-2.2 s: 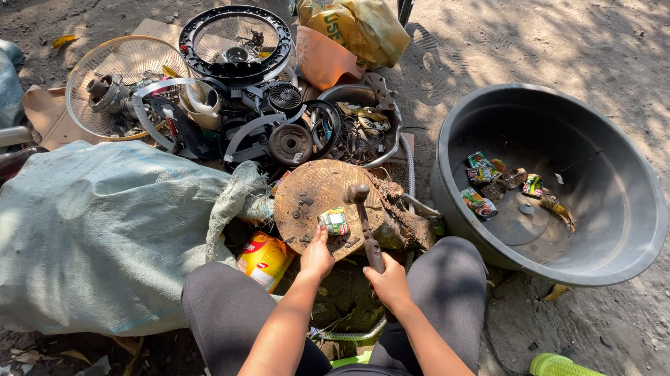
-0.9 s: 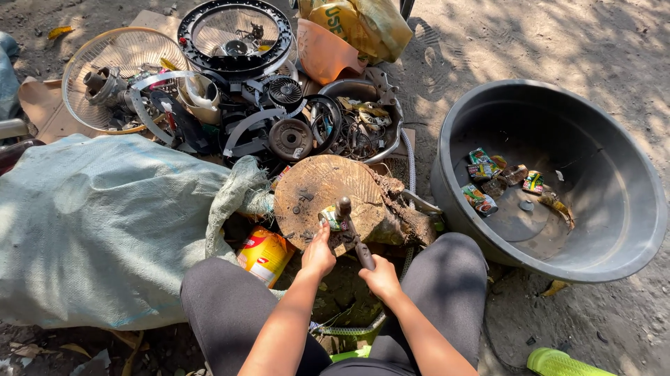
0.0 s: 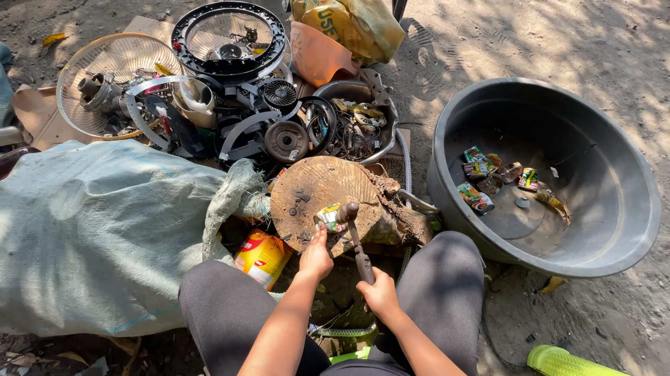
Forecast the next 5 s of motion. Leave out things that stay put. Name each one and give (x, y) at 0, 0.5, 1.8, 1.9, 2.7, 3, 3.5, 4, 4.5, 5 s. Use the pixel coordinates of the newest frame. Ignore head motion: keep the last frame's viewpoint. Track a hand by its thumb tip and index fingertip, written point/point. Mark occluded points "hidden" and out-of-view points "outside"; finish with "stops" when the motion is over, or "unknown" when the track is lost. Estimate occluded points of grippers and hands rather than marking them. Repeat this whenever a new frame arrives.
ball-peen hammer: (357, 243) (352, 252) (352, 235) (355, 230) (353, 247) (355, 248) (360, 240) (343, 229) (354, 225) (352, 246)
right hand: (362, 286)/(364, 286) (362, 288)/(363, 286) (363, 276)/(363, 272) (364, 275)/(363, 272) (361, 286)/(361, 286) (360, 288)/(364, 289) (370, 283)/(371, 284) (355, 270)/(354, 267) (363, 269)/(361, 267) (362, 287)/(361, 286)

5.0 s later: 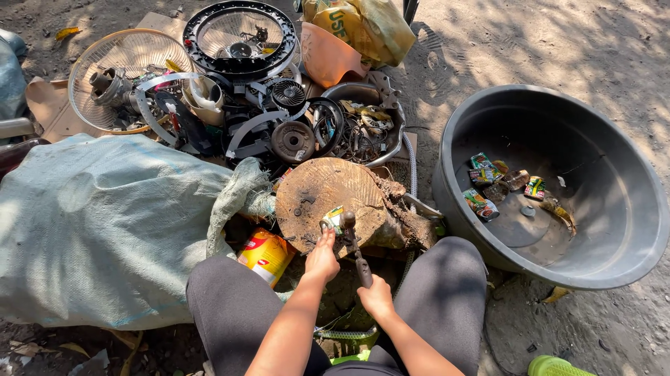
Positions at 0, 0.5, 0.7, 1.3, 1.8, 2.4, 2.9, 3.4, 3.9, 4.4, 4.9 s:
ball-peen hammer: (356, 250) (364, 246) (359, 258) (372, 236) (366, 246) (370, 247) stops
crushed tin can with green label: (334, 220) (337, 222) (335, 221) (338, 224) (338, 224) (339, 225) (339, 225) (342, 225) (331, 236) (328, 231) (328, 226)
left hand: (324, 261)/(331, 229) (323, 260)/(331, 230) (323, 260)/(333, 231) (322, 262)/(333, 232) (323, 262)/(333, 233) (323, 264)/(333, 233) (325, 263)/(333, 233) (325, 250)/(330, 221) (320, 252)/(323, 235) (334, 242)/(315, 230) (315, 231)/(317, 240)
right hand: (364, 291)/(364, 289) (369, 294)/(368, 293) (364, 303)/(365, 300) (376, 282)/(376, 281) (369, 289)/(369, 288) stops

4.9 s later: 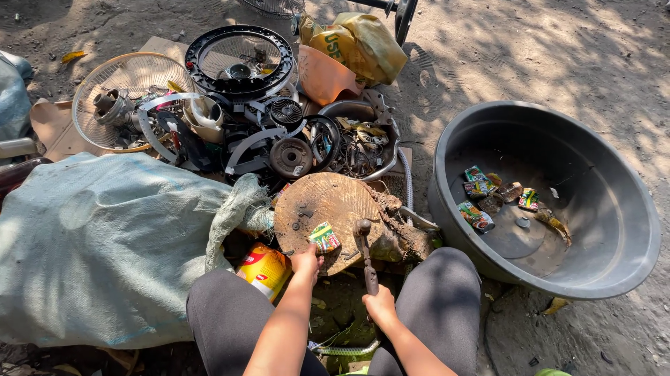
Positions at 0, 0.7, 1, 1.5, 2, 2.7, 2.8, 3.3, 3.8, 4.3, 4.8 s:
ball-peen hammer: (367, 257) (366, 255) (365, 256) (366, 256) (367, 256) (369, 256) (368, 255) (353, 251) (359, 244) (355, 251) (355, 231)
left hand: (311, 243)/(313, 252) (323, 262)/(313, 238) (323, 265)/(315, 242) (329, 269)/(317, 237) (319, 268)/(315, 237) (315, 267)/(318, 239) (315, 266)/(318, 239) (312, 268)/(318, 239) stops
right hand: (367, 299)/(369, 300) (367, 299)/(368, 299) (366, 299)/(367, 299) (366, 299)/(368, 300) (367, 300)/(368, 300) (373, 301)/(372, 297) (371, 302)/(370, 299) (362, 294)/(361, 292) (366, 292)/(364, 290) (361, 293)/(360, 291) (362, 278)/(361, 276)

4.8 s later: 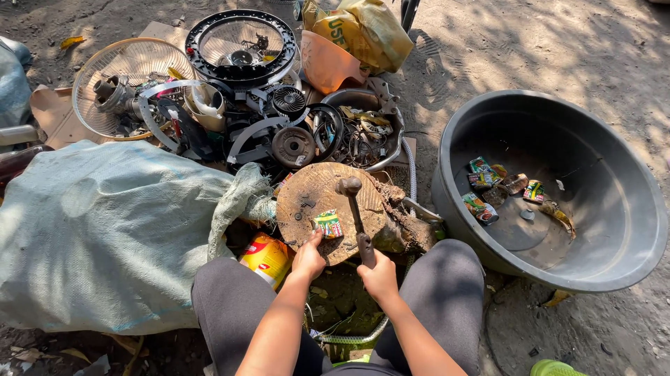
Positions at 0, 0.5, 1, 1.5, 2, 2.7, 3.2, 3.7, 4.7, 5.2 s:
ball-peen hammer: (358, 222) (352, 241) (352, 245) (361, 240) (351, 253) (344, 248) (365, 238) (356, 256) (371, 244) (369, 243)
left hand: (311, 261)/(319, 231) (311, 262)/(319, 231) (313, 262)/(320, 231) (313, 261)/(319, 232) (311, 262)/(320, 231) (311, 263)/(320, 234) (312, 263)/(320, 233) (311, 265)/(318, 233) (311, 257)/(312, 229) (320, 229)/(313, 234)
right hand: (364, 269)/(363, 268) (363, 287)/(361, 285) (362, 289)/(360, 287) (366, 288)/(366, 286) (361, 295)/(360, 294) (358, 286)/(355, 285) (367, 286)/(367, 284) (361, 303)/(361, 301) (374, 290)/(374, 288) (373, 288)/(374, 285)

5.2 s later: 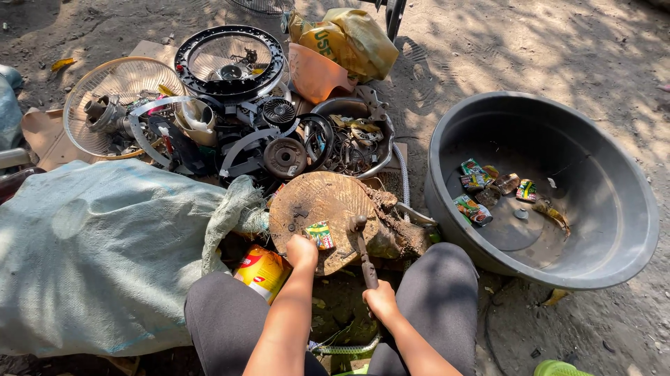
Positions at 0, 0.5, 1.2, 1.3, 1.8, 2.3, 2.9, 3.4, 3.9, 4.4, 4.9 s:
ball-peen hammer: (363, 253) (364, 251) (360, 251) (360, 245) (336, 241) (337, 220) (347, 222) (347, 240) (336, 222) (355, 238) (336, 243)
left hand: (314, 241)/(307, 246) (309, 234)/(306, 228) (324, 273)/(319, 247) (324, 274)/(320, 246) (323, 276)/(323, 248) (318, 276)/(323, 248) (316, 277)/(323, 247) (315, 279)/(321, 247) (317, 280)/(321, 246) (312, 279)/(322, 248) (310, 278)/(320, 247)
right hand: (369, 298)/(370, 295) (368, 297)/(369, 294) (368, 296)/(366, 294) (367, 291)/(363, 286) (352, 285)/(350, 280) (350, 269)/(349, 265) (355, 273)/(356, 269) (362, 287)/(360, 280) (347, 269)/(347, 264) (365, 284)/(363, 282) (356, 281)/(351, 280)

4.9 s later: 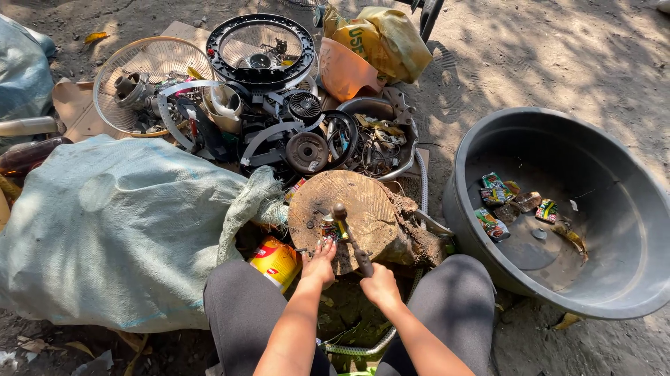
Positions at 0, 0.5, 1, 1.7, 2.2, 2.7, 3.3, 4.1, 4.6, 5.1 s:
ball-peen hammer: (353, 242) (360, 233) (355, 240) (355, 246) (363, 225) (356, 241) (354, 245) (352, 240) (363, 225) (356, 248)

